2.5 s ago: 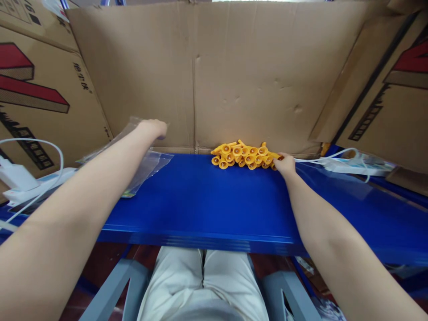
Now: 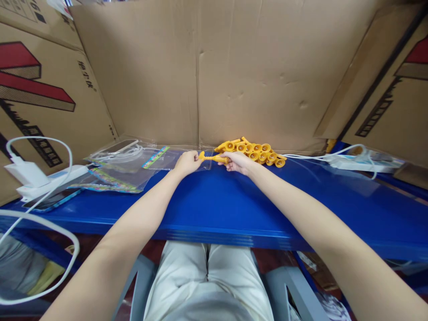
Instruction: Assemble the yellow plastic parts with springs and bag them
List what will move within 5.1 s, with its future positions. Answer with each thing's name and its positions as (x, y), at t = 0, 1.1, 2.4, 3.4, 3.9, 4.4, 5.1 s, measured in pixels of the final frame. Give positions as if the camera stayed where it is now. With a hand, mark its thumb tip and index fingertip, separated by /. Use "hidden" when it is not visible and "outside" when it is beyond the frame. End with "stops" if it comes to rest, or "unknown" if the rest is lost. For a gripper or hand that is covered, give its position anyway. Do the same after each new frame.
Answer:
clear plastic bag with colorful header: (174, 160) (191, 160) (208, 157) (205, 167) (199, 169) stops
yellow plastic part: (213, 158) (209, 164) (208, 156) (194, 167) (190, 171) stops
left hand: (199, 161)/(197, 163) (173, 157)/(173, 156) (191, 154)/(194, 149) (187, 163)/(189, 155) (178, 163)/(172, 149) (187, 162)/(187, 159) (188, 162)/(188, 160)
right hand: (219, 157)/(218, 158) (214, 169)/(213, 168) (214, 163)/(212, 163) (210, 171)/(203, 163) (281, 134)/(278, 127) unknown

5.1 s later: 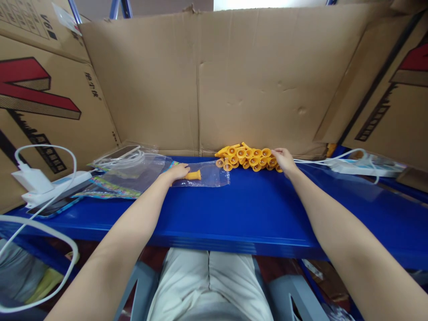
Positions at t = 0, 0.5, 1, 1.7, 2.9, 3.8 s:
yellow plastic part: (275, 157) (257, 152) (235, 147) (232, 168) (205, 174) (201, 171)

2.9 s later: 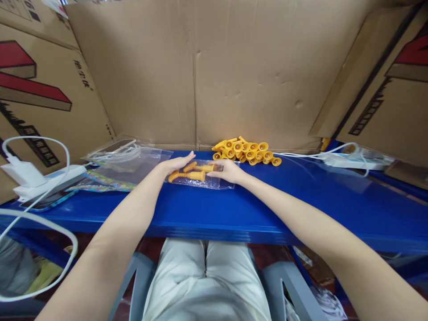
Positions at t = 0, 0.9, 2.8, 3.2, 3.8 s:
clear plastic bag with colorful header: (201, 174) (202, 173) (196, 165) stops
yellow plastic part: (202, 168) (198, 166) (192, 162) stops
yellow plastic part: (276, 161) (276, 161) (276, 161) (275, 160) (291, 140)
right hand: (208, 175)/(206, 165) (210, 172)/(208, 166) (274, 138)/(272, 135) (271, 163)/(274, 162) (282, 142)/(290, 136)

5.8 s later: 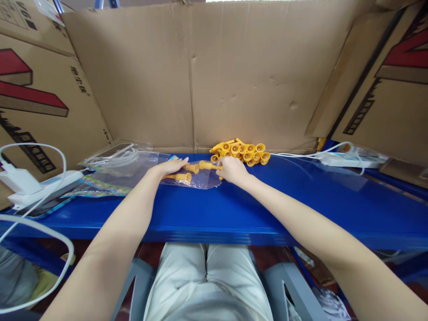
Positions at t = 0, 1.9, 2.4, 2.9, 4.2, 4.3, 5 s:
yellow plastic part: (209, 166) (204, 168) (202, 168) (201, 168) (198, 169) (198, 169) (197, 166)
right hand: (220, 170)/(219, 167) (211, 170)/(210, 170) (208, 176)/(203, 171) (213, 173)/(211, 165) (204, 178)/(192, 168) unknown

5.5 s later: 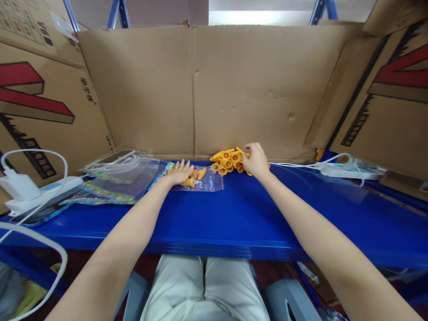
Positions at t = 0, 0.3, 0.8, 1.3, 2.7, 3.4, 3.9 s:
yellow plastic part: (260, 158) (261, 158) (261, 159) (262, 151) (227, 177) (227, 179) (225, 182)
left hand: (192, 166)/(189, 162) (190, 166)/(187, 162) (188, 166)/(185, 162) (188, 166)/(186, 162) (186, 160)/(184, 157) (189, 166)/(184, 161) (204, 168)/(203, 155)
right hand: (245, 155)/(241, 150) (260, 155)/(261, 148) (259, 159)/(259, 158) (262, 150)/(264, 151) (234, 181)/(229, 180) (234, 183)/(232, 186) (230, 186)/(229, 188)

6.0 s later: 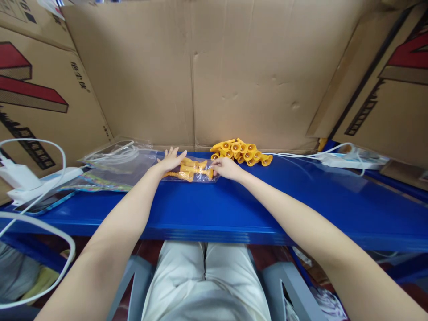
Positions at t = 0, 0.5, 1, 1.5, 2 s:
yellow plastic part: (206, 170) (199, 167) stops
left hand: (187, 151)/(179, 147) (180, 149)/(179, 150) (177, 154)/(174, 150) stops
right hand: (211, 166)/(209, 170) (204, 171)/(203, 178) (204, 173)/(202, 176) (269, 147)/(267, 142) (263, 160)/(266, 156)

